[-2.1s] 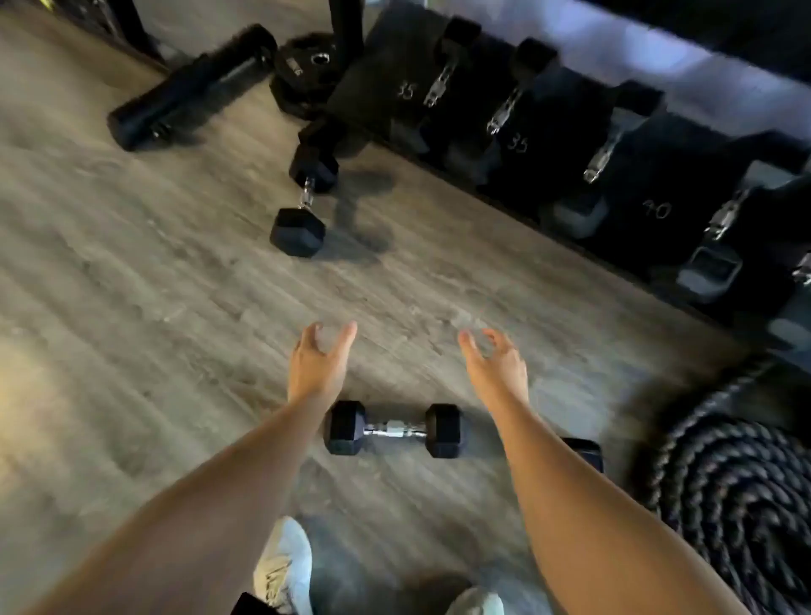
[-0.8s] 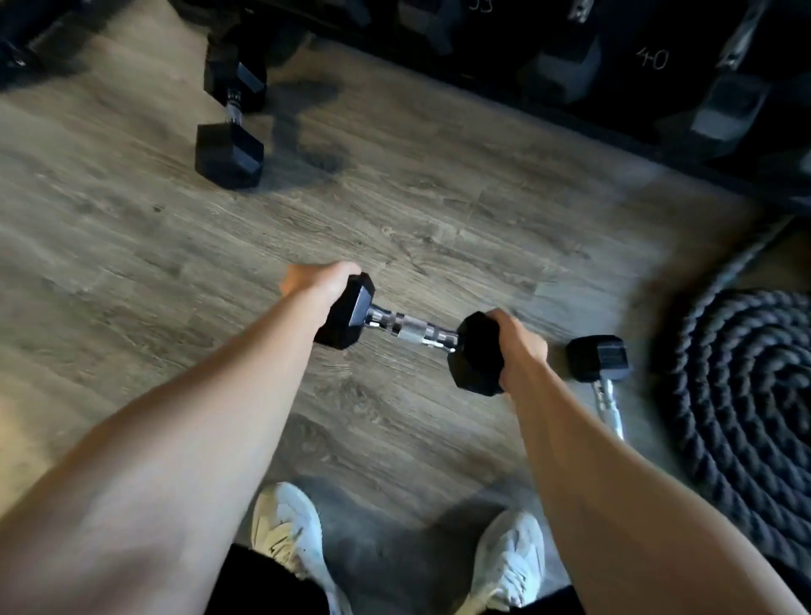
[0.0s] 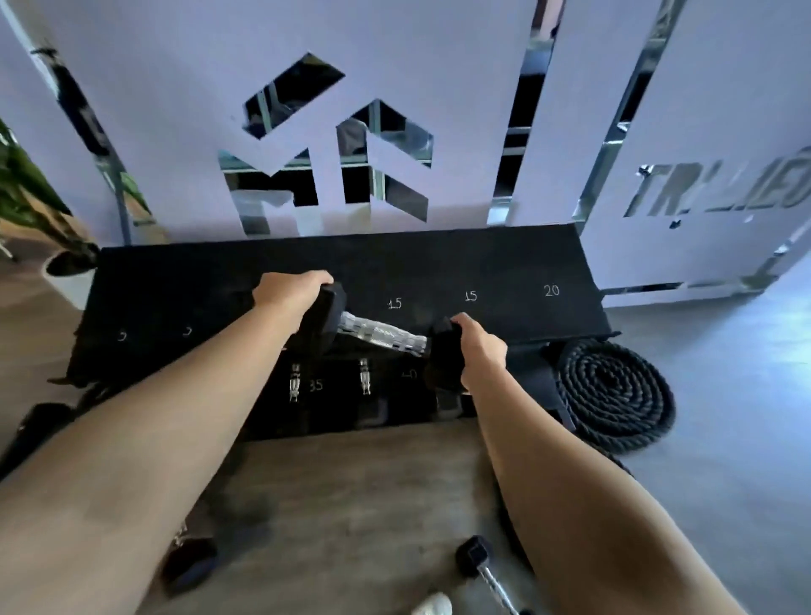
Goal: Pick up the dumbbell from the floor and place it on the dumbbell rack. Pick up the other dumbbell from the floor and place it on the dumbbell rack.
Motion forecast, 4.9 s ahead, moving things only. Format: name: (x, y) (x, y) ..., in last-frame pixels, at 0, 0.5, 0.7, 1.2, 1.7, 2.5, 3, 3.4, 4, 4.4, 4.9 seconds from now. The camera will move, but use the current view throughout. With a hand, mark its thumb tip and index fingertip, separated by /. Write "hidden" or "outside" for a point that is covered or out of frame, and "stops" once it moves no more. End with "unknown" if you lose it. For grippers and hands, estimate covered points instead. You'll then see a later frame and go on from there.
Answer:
small black hex dumbbell: (381, 335) (391, 270) (390, 273) (394, 293) stops
small black hex dumbbell: (497, 590) (497, 590) (497, 590) (497, 590) (497, 590) (497, 590) (497, 590) (497, 590) (500, 592) (501, 593) (591, 484)
left hand: (337, 263)/(302, 282) (382, 227)/(359, 231) (393, 235)/(369, 231) (403, 259)/(388, 256) (414, 239)/(404, 241) (641, 303)/(642, 262) (692, 435)/(679, 389) (587, 498)/(561, 470) (494, 547)/(472, 540) (499, 549)/(480, 542) (584, 425)/(554, 421)
right hand: (447, 310)/(455, 331) (439, 280)/(442, 305) (426, 286)/(426, 310) (424, 313)/(420, 335) (433, 298)/(430, 304) (683, 343)/(757, 339) (784, 526)/outside (669, 609)/outside outside outside (668, 529)/(655, 548)

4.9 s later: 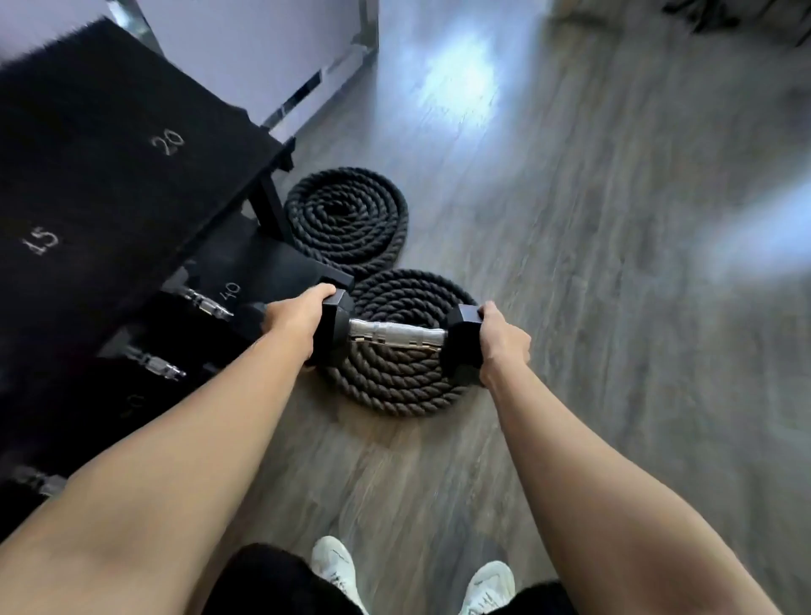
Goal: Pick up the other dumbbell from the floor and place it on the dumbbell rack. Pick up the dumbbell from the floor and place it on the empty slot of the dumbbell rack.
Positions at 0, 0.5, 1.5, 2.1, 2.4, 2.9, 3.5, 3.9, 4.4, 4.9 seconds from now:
small black hex dumbbell: (397, 335) outside outside (1, 218) stops
left hand: (338, 280)/(311, 304) outside outside outside outside unknown
right hand: (481, 303)/(483, 328) outside/(313, 7) (83, 188)/(83, 217) (41, 145)/(83, 150) outside/(45, 64) outside unknown

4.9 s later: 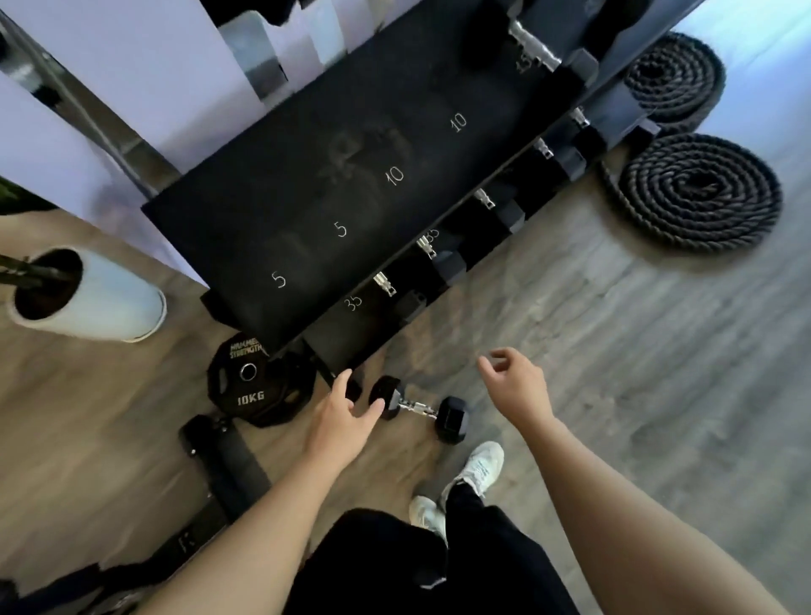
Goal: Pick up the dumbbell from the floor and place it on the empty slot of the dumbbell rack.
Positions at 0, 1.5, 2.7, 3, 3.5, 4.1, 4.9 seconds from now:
large black hex dumbbell: (419, 408) (419, 408) (422, 411) (411, 386) (353, 329) (353, 329) (339, 315)
left hand: (379, 392)/(345, 364) (394, 377)/(390, 379) (406, 374)/(403, 379) (392, 346)/(388, 349) (337, 291)/(330, 295) (340, 293)/(322, 290) (329, 279)/(314, 277)
right hand: (479, 357)/(486, 356) (458, 400)/(460, 403) (459, 422)/(460, 423) (450, 398)/(452, 396) (395, 338)/(399, 341) (387, 346)/(390, 333) (368, 335)/(370, 325)

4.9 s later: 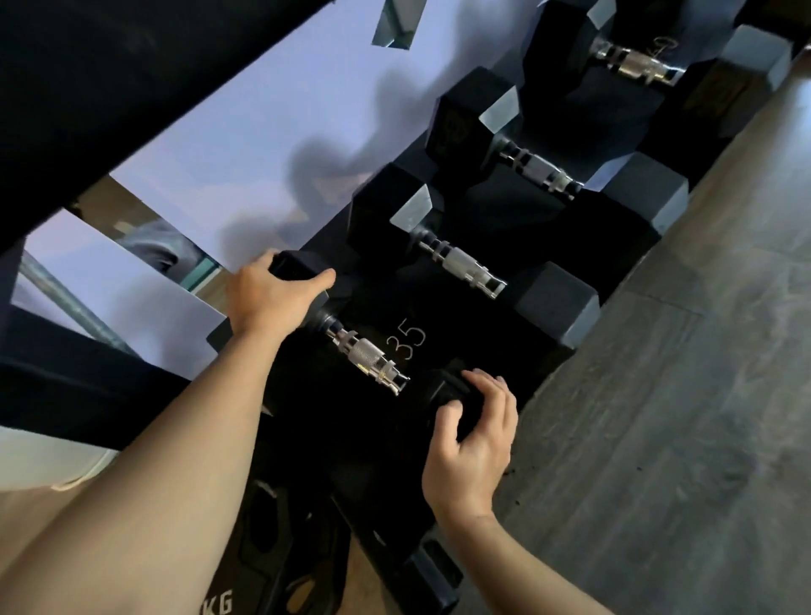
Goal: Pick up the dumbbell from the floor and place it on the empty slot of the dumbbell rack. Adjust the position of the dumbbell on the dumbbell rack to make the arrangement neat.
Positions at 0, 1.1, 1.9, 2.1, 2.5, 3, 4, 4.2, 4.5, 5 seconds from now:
left hand: (332, 267)/(300, 273) (342, 276)/(306, 274) (346, 251)/(306, 246) (441, 197)/(423, 195) outside unknown
right hand: (457, 400)/(458, 371) (447, 363)/(444, 380) (472, 333)/(459, 345) (578, 269)/(549, 282) outside unknown

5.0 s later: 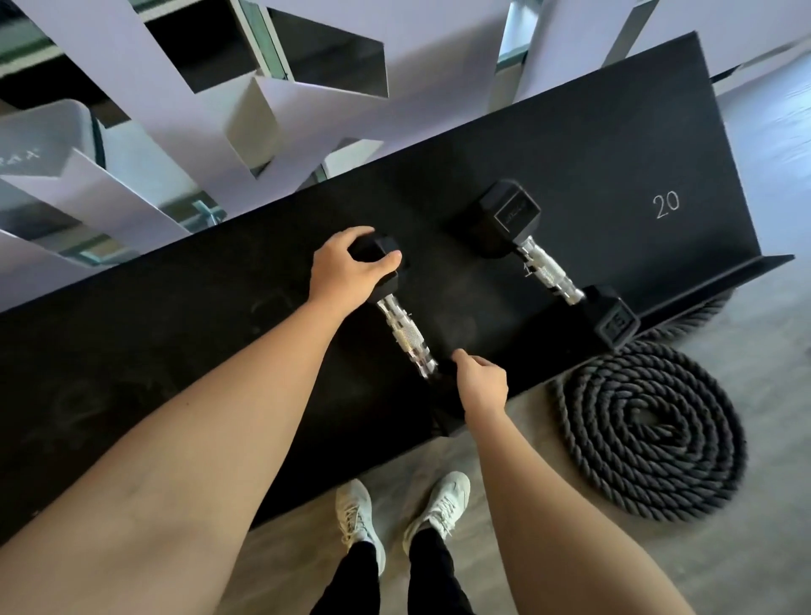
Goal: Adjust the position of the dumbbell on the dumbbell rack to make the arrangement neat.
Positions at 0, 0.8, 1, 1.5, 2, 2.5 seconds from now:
small black hex dumbbell: (407, 335) (429, 355) stops
small black hex dumbbell: (550, 271) (550, 271) (549, 271) (537, 274) stops
left hand: (397, 253)/(374, 230) (515, 191)/(475, 164) (554, 197)/(507, 176) (554, 194)/(525, 170) (560, 194)/(532, 169) (560, 198)/(532, 167)
right hand: (457, 352)/(451, 357) (618, 286)/(606, 282) (618, 286)/(605, 280) (600, 304)/(582, 302) (593, 317)/(572, 319) (592, 317)/(573, 319)

